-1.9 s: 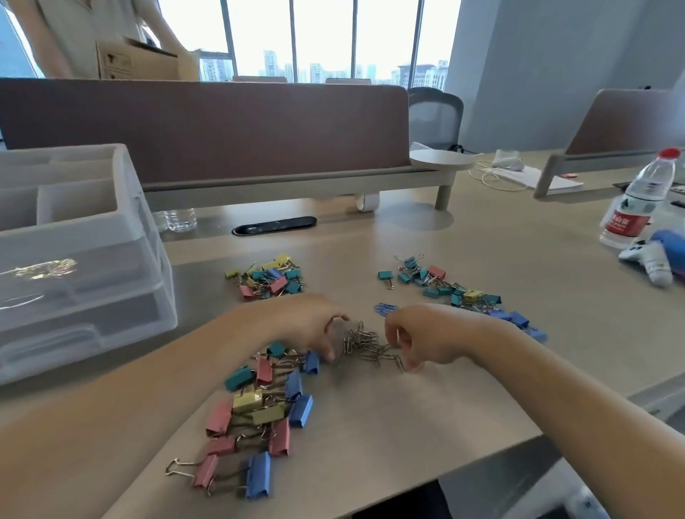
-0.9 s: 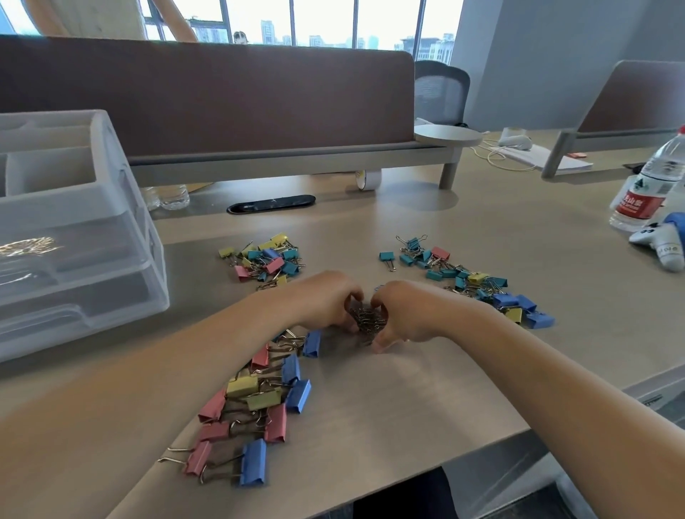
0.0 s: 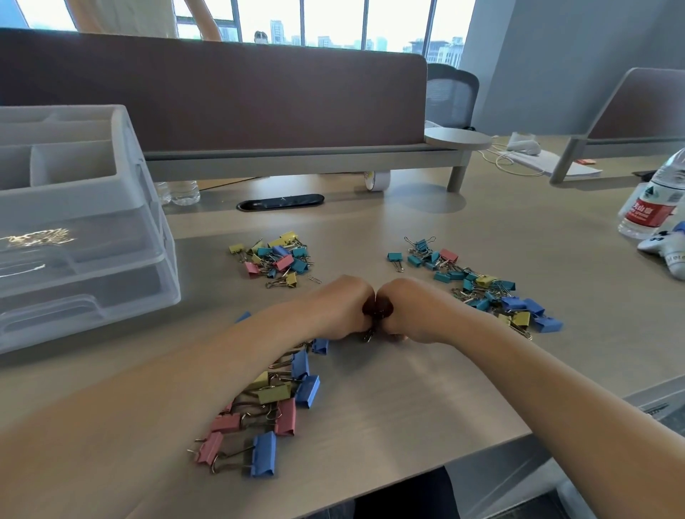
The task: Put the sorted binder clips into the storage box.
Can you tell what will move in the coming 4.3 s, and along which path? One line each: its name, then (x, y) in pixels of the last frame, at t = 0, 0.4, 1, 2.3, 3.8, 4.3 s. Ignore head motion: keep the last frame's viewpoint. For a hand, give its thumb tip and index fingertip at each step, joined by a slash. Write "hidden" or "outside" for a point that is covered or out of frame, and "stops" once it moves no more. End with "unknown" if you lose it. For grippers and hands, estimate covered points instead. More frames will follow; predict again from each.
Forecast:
bunch of silver paper clips: (374, 310) (374, 314) (374, 304) (102, 127) hidden hidden
left hand: (367, 318)/(367, 319) (367, 307)/(375, 308) (367, 298)/(372, 308) (92, 124)/(94, 140) (191, 168)/(186, 186) (346, 306)/(347, 291)
right hand: (387, 323)/(388, 325) (386, 312)/(381, 318) (383, 309)/(380, 314) (119, 135)/(124, 140) (208, 189)/(209, 190) (383, 306)/(382, 303)

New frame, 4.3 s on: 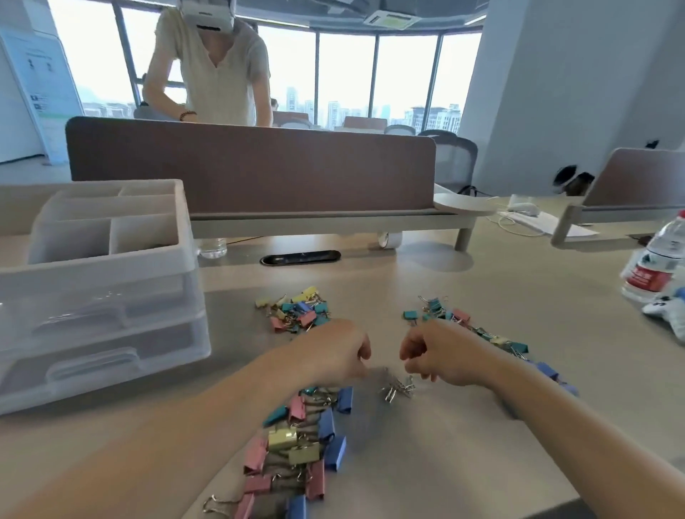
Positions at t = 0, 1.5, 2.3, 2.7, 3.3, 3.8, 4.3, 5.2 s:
small bunch of silver paper clips: (397, 388) (389, 381) (388, 382) (388, 381) (386, 382) (392, 379) (399, 366) (409, 371)
left hand: (370, 366)/(369, 350) (381, 375)/(381, 375) (373, 373)/(377, 374) (374, 371)/(376, 376) (378, 381)/(373, 379) (375, 370)/(370, 373) (373, 358)/(388, 361) (395, 373)/(397, 371)
right hand: (404, 367)/(404, 364) (398, 380)/(399, 376) (399, 379)/(402, 378) (404, 374)/(407, 379) (404, 378)/(406, 382) (408, 383)/(407, 390) (410, 373)/(409, 378) (424, 374)/(421, 377)

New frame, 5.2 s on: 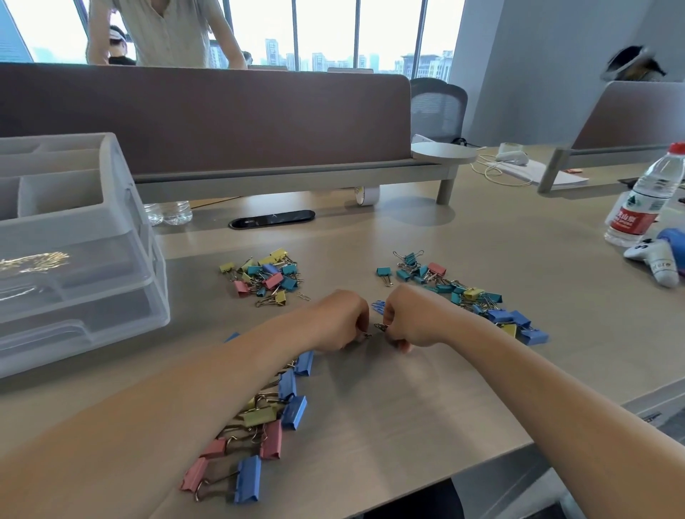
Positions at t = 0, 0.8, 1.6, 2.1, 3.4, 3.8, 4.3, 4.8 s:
small bunch of silver paper clips: (378, 327) (366, 319) (80, 162) (65, 189) hidden hidden hidden hidden
left hand: (363, 330)/(365, 328) (345, 316)/(347, 320) (56, 162)/(54, 178) (42, 174)/(58, 183) (288, 275)/(287, 287) (277, 283)/(271, 281) (280, 285)/(266, 273) (275, 270)/(264, 287)
right hand: (392, 330)/(391, 333) (378, 327)/(382, 334) (105, 172)/(106, 176) (79, 175)/(88, 186) (329, 286)/(327, 291) (300, 294)/(301, 291) (298, 289)/(304, 288) (281, 285)/(295, 281)

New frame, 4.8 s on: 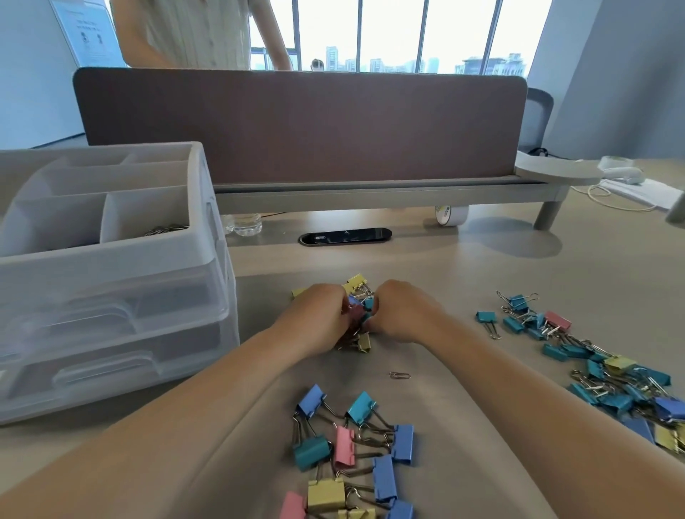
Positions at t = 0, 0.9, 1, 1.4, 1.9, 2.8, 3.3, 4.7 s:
pink binder clip: (354, 311) (363, 292) (378, 291) (430, 301) (434, 297) (443, 289) stops
teal binder clip: (368, 304) (382, 288) (402, 282) (447, 296) (465, 289) stops
left hand: (358, 306)/(344, 325) (369, 286)/(358, 292) (390, 284)/(373, 292) (427, 296)/(423, 293) (350, 283)/(354, 281) (350, 317)/(338, 321) (408, 300)/(401, 294) (319, 329)/(312, 328)
right hand: (363, 322)/(380, 320) (383, 292)/(390, 296) (399, 282)/(405, 285) (456, 294)/(448, 293) (382, 292)/(377, 284) (367, 305)/(375, 303) (422, 298)/(418, 298) (370, 326)/(365, 316)

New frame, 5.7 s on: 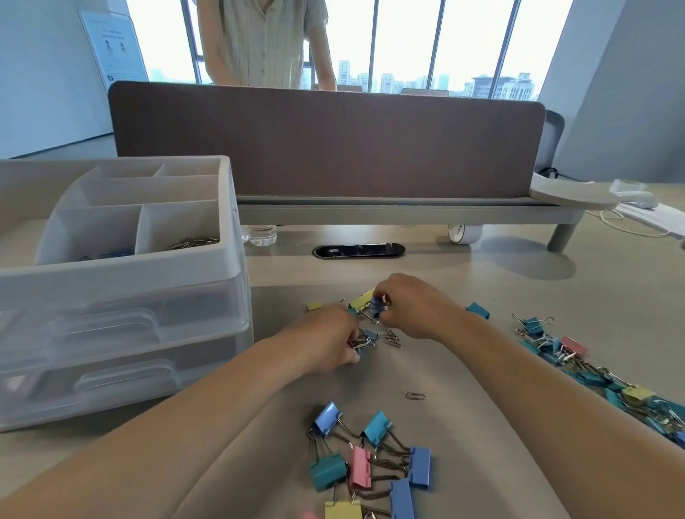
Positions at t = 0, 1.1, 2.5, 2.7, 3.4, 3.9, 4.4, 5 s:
small blue binder clip: (378, 305) (449, 323) (463, 323) stops
left hand: (357, 352)/(350, 341) (381, 334)/(368, 331) (333, 293)/(344, 284) (324, 304)/(338, 289) (316, 325)/(322, 316) (310, 328)/(317, 321) (341, 330)/(328, 327) (342, 330)/(334, 325)
right hand: (380, 313)/(375, 305) (459, 322)/(457, 320) (386, 314)/(383, 311) (368, 322)/(365, 316) (362, 338)/(375, 339) (370, 308)/(367, 310) (366, 328)/(360, 320) (364, 319)/(362, 321)

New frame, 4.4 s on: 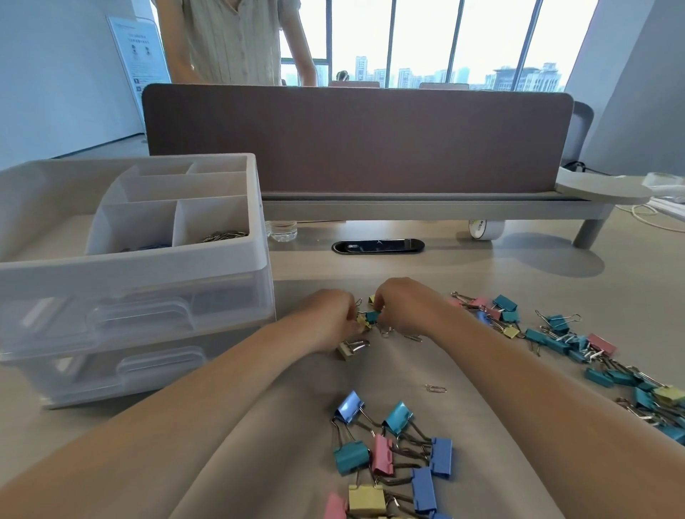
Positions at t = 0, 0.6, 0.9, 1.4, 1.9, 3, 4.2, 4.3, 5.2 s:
teal binder clip: (370, 317) (372, 320) (371, 319) (395, 307) (383, 377) stops
yellow binder clip: (360, 319) (361, 318) (362, 318) (357, 345) (350, 378) stops
yellow binder clip: (345, 350) (347, 354) (347, 354) (344, 353) (331, 386) stops
left hand: (362, 323)/(349, 320) (362, 323)/(355, 318) (366, 326)/(355, 320) (357, 334)/(352, 328) (359, 340)/(334, 360) (356, 304)/(348, 298) (387, 299)/(391, 294) (392, 308)/(399, 296) (403, 328)/(397, 341)
right hand: (386, 322)/(380, 314) (384, 313)/(383, 315) (384, 313)/(382, 316) (398, 305)/(402, 302) (381, 355)/(379, 356) (373, 297)/(382, 293) (407, 300)/(408, 302) (406, 313)/(412, 315) (448, 356)/(443, 353)

